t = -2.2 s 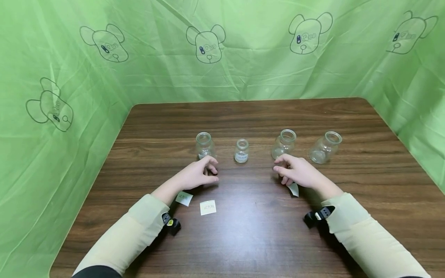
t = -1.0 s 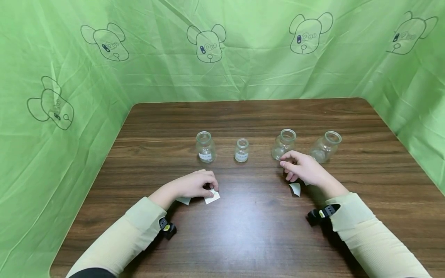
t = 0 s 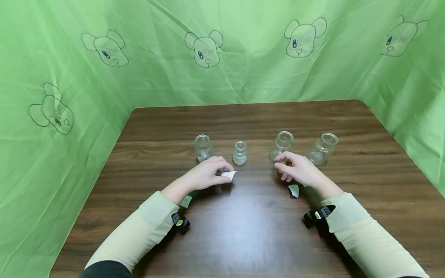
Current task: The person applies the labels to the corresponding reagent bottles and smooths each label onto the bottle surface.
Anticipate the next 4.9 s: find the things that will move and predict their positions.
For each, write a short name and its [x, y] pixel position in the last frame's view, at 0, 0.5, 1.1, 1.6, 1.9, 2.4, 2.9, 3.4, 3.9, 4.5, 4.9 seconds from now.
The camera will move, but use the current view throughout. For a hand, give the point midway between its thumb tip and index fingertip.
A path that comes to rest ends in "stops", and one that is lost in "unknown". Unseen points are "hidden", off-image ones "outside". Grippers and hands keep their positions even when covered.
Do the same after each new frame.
white handwritten label: [229, 175] [241, 166] [250, 166] [252, 168] [253, 170] [252, 171] [252, 170] [254, 171] [254, 170] [250, 165] [248, 165]
white label backing paper: hidden hidden hidden hidden hidden hidden hidden hidden [256, 171] [280, 162] [307, 166]
left hand: [231, 178] [243, 168] [250, 170] [254, 167] [253, 167] [253, 166] [253, 166] [254, 168] [250, 168] [241, 164] [240, 164]
right hand: [274, 164] [257, 169] [255, 165] [254, 168] [254, 167] [254, 167] [255, 167] [256, 169] [259, 171] [289, 166] [317, 171]

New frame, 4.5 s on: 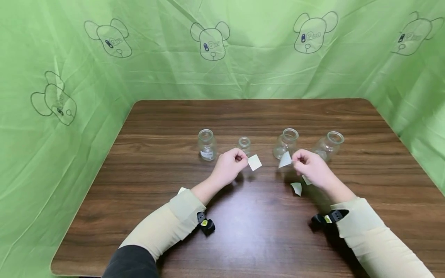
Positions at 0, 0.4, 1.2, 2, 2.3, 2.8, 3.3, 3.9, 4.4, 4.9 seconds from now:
white handwritten label: [254, 162] [252, 162] [253, 161] [263, 158] [264, 159] [271, 160] [277, 158] [283, 157] stops
white label backing paper: [285, 160] [312, 165] [344, 180] stops
left hand: [245, 161] [244, 160] [245, 159] [255, 156] [257, 158] [267, 162] [274, 163] [275, 156] stops
right hand: [294, 164] [322, 171] [357, 187] [316, 164] [290, 162] [276, 160] [280, 158] [290, 157] stops

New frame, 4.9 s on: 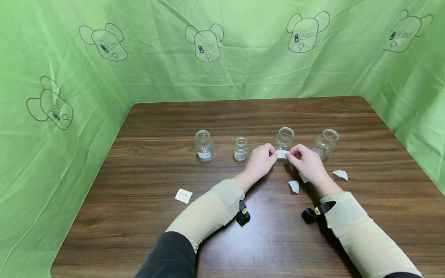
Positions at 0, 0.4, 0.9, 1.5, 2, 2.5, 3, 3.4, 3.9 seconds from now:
left hand: [275, 154] [274, 153] [274, 152] [277, 141] [272, 145] stops
right hand: [290, 155] [290, 154] [290, 153] [285, 145] stops

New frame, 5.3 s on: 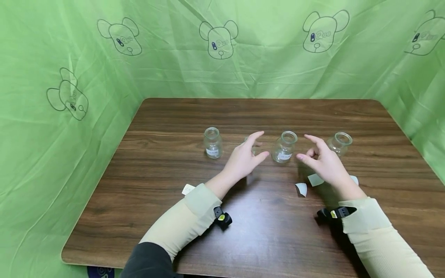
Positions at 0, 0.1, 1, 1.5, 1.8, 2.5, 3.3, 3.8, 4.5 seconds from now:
white handwritten label: [188, 189] [188, 189] [188, 189] [188, 189] [188, 189] [191, 191] [193, 184] [205, 172] [225, 166]
left hand: [266, 142] [262, 143] [230, 153] [216, 161] [204, 168] [195, 189] [197, 185] [206, 171] [224, 166]
right hand: [302, 146] [303, 146] [305, 151] [304, 155] [301, 160] [301, 161] [301, 162] [300, 163] [288, 164]

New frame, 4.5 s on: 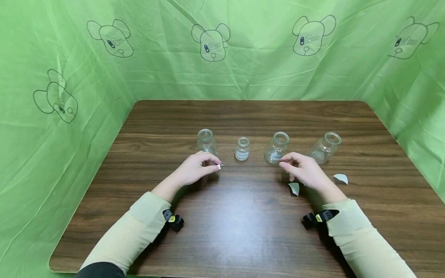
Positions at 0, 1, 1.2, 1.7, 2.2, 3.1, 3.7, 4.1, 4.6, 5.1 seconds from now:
white handwritten label: [218, 166] [241, 162] [246, 161] [251, 162] [249, 160] [247, 158] stops
white label backing paper: hidden hidden hidden hidden hidden [256, 158] [271, 159] [284, 159] [303, 165] [320, 174]
left hand: [218, 167] [241, 162] [246, 162] [250, 161] [252, 162] [239, 159] [235, 159] stops
right hand: [280, 164] [252, 167] [250, 166] [252, 164] [252, 165] [263, 163] [278, 161] [294, 161] [314, 167] [331, 175]

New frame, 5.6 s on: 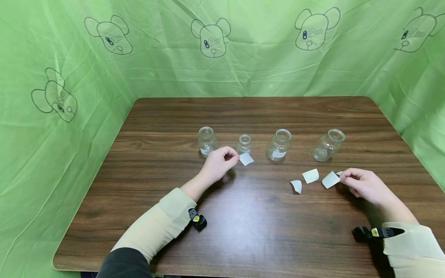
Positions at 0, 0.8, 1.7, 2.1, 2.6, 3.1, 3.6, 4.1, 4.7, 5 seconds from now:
white handwritten label: [246, 159] [247, 158] [255, 157] [267, 156] [287, 159] [294, 159] [300, 158] [307, 159] [315, 164] [316, 164]
white label backing paper: [331, 180] [334, 189] stops
left hand: [236, 158] [238, 158] [245, 156] [258, 157] [279, 159] [289, 164] [298, 164] [301, 163] [310, 162] [309, 161]
right hand: [343, 182] [351, 188] [332, 170] [319, 165] [304, 159] [300, 159] [302, 159] [310, 158] [319, 162] [323, 162]

